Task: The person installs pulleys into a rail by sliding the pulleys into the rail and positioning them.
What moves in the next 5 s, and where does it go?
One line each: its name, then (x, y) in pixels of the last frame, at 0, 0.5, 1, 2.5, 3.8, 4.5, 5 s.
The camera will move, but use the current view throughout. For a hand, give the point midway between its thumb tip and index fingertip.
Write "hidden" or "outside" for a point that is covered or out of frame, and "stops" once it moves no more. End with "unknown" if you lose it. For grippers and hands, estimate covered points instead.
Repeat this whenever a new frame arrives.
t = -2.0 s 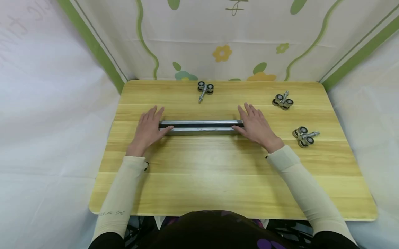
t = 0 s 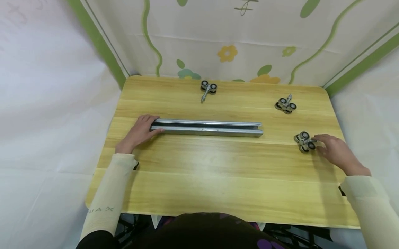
metal four-wheel pulley with bolt: (306, 142) (305, 142) (305, 141) (293, 141) (276, 132) (269, 131) (268, 131)
right hand: (318, 144) (315, 143) (314, 145) (299, 138) (282, 129) (273, 128) (271, 127)

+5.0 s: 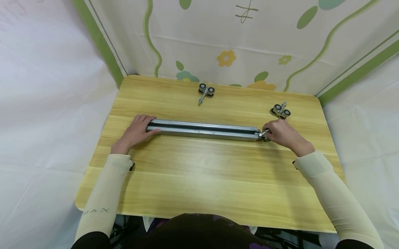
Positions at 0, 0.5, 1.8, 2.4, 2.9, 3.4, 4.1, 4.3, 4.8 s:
metal four-wheel pulley with bolt: (264, 136) (261, 135) (254, 133) (247, 132) (242, 131) (236, 131) (223, 130) (219, 129) (212, 128)
right hand: (266, 132) (262, 132) (256, 131) (249, 131) (244, 131) (238, 131) (225, 130) (221, 130) (214, 129)

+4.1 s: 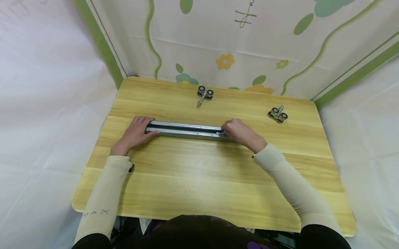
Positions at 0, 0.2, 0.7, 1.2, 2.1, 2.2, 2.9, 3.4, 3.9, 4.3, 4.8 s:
metal four-wheel pulley with bolt: (222, 131) (217, 131) (211, 130) (203, 129) (197, 129) (197, 129) (201, 128) stops
right hand: (223, 132) (219, 132) (212, 131) (205, 130) (199, 129) (197, 129) (216, 129) (229, 133) stops

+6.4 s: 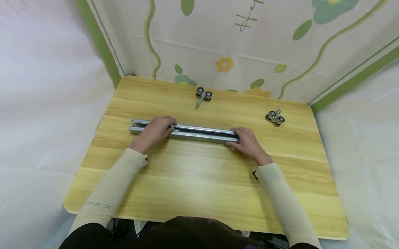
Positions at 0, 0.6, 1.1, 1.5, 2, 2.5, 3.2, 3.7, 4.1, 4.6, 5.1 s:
metal four-wheel pulley with bolt: (173, 127) (159, 126) (151, 125) (147, 124) (141, 124) stops
left hand: (174, 128) (158, 126) (151, 125) (146, 124) (141, 124) (140, 124) (141, 120) (140, 123) stops
right hand: (228, 137) (228, 138) (229, 137) (229, 138) (229, 137) (229, 137) (229, 136) (238, 128) (265, 109) (284, 106) (281, 114)

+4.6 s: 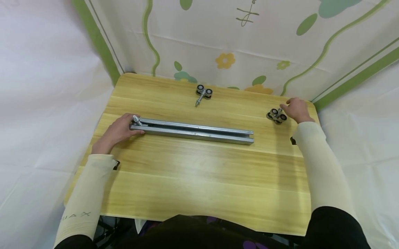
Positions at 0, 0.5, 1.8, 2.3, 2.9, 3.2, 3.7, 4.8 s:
metal four-wheel pulley with bolt: (277, 116) (277, 116) (277, 119) (275, 123) (276, 124) (275, 125) (274, 128) (260, 138)
right hand: (286, 104) (284, 112) (283, 111) (281, 119) (281, 120) (281, 121) (280, 126) (264, 135)

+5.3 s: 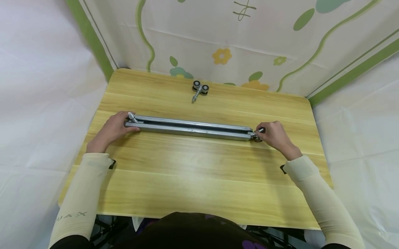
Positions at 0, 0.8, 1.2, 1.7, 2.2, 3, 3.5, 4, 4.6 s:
metal four-wheel pulley with bolt: (256, 135) (251, 133) (249, 132) (246, 131) (240, 130) (230, 129) (221, 128) (214, 128) (206, 127)
right hand: (258, 132) (252, 132) (250, 131) (247, 130) (241, 129) (230, 129) (221, 128) (213, 127) (205, 127)

